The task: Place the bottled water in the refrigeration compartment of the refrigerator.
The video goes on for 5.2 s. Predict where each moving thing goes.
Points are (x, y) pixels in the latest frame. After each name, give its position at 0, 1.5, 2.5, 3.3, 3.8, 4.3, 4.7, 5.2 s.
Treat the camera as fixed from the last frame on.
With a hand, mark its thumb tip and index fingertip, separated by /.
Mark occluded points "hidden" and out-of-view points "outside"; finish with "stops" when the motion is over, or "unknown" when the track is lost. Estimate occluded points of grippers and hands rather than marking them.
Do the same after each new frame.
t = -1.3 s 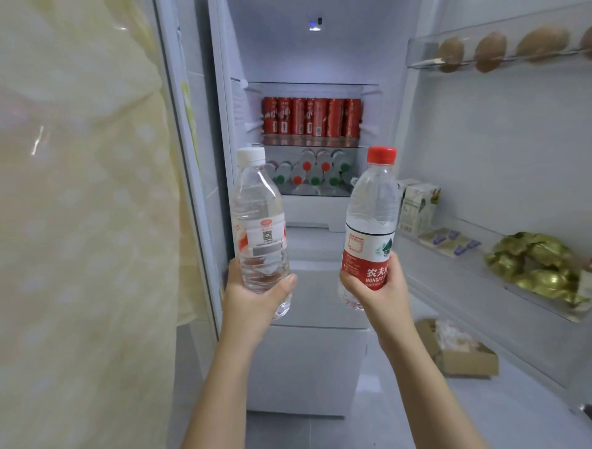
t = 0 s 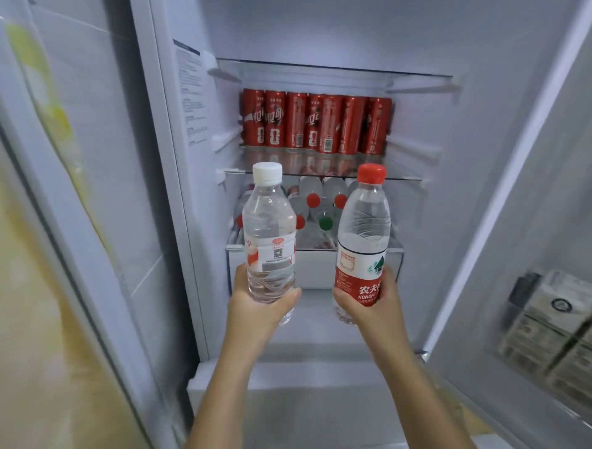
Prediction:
clear water bottle with white cap: (270, 243) (286, 270) (255, 270) (254, 271) (258, 272) (258, 272) (255, 236) (257, 187)
water bottle with red cap and red label: (363, 245) (335, 271) (329, 269) (287, 200) (287, 191) stops
left hand: (299, 294)/(272, 264) (304, 301)/(292, 288) (266, 229)/(252, 228) (262, 229)/(250, 226) (269, 228)/(256, 226) (270, 230)/(256, 227) (271, 201)/(254, 203) (266, 179)/(251, 174)
right hand: (333, 295)/(358, 263) (318, 302)/(335, 280) (324, 233)/(334, 240) (280, 212)/(289, 207) (282, 205)/(286, 197) (289, 205)/(288, 192) (297, 231)/(296, 227) (296, 236)/(296, 235)

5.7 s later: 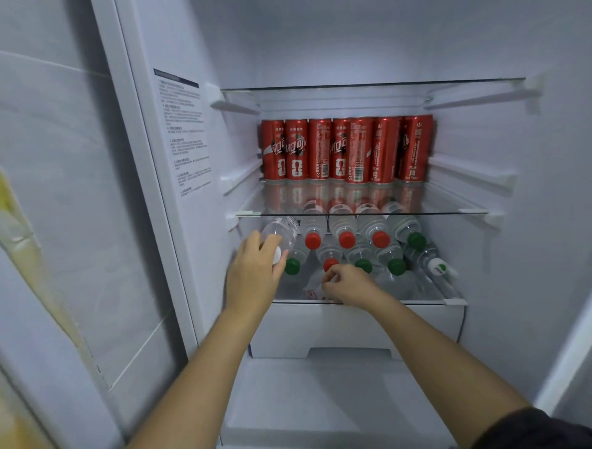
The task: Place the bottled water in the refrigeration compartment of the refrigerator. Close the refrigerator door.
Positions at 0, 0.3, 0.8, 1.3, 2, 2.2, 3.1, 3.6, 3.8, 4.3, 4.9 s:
white refrigerator door with shelves: (582, 408) (582, 408) (582, 408) (582, 408) (582, 408) (582, 408) (582, 408) (582, 408) (582, 408) (582, 408) outside
left hand: (281, 255)/(274, 245) (282, 258)/(275, 233) (283, 243)/(279, 218) (281, 258)/(281, 265) (278, 241)/(281, 248) (291, 261)/(290, 263) outside/(354, 436) unknown
right hand: (323, 285)/(321, 283) (324, 281)/(319, 280) (322, 282)/(319, 279) (328, 267)/(322, 270) (366, 252)/(358, 257) (368, 266)/(363, 266) outside unknown

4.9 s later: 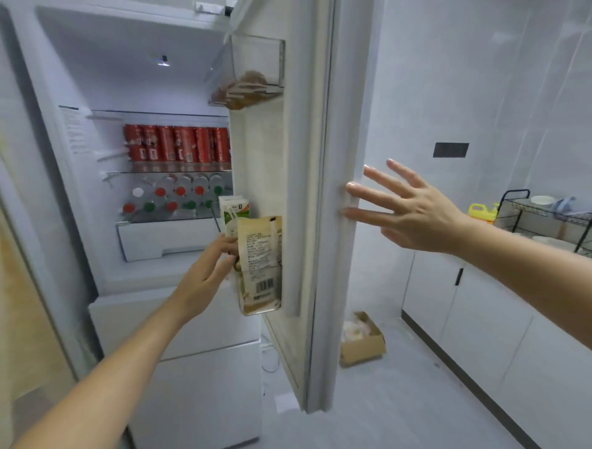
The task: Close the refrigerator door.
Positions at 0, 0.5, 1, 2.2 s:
white refrigerator door with shelves: (310, 185) (217, 194) (181, 171) (201, 145)
left hand: (236, 254)/(249, 252) (176, 250)/(165, 243) (83, 238)/(54, 256) (80, 200)/(47, 196)
right hand: (380, 212)/(340, 203) (265, 209)/(209, 209) (202, 205)/(145, 197) (154, 211)/(120, 168)

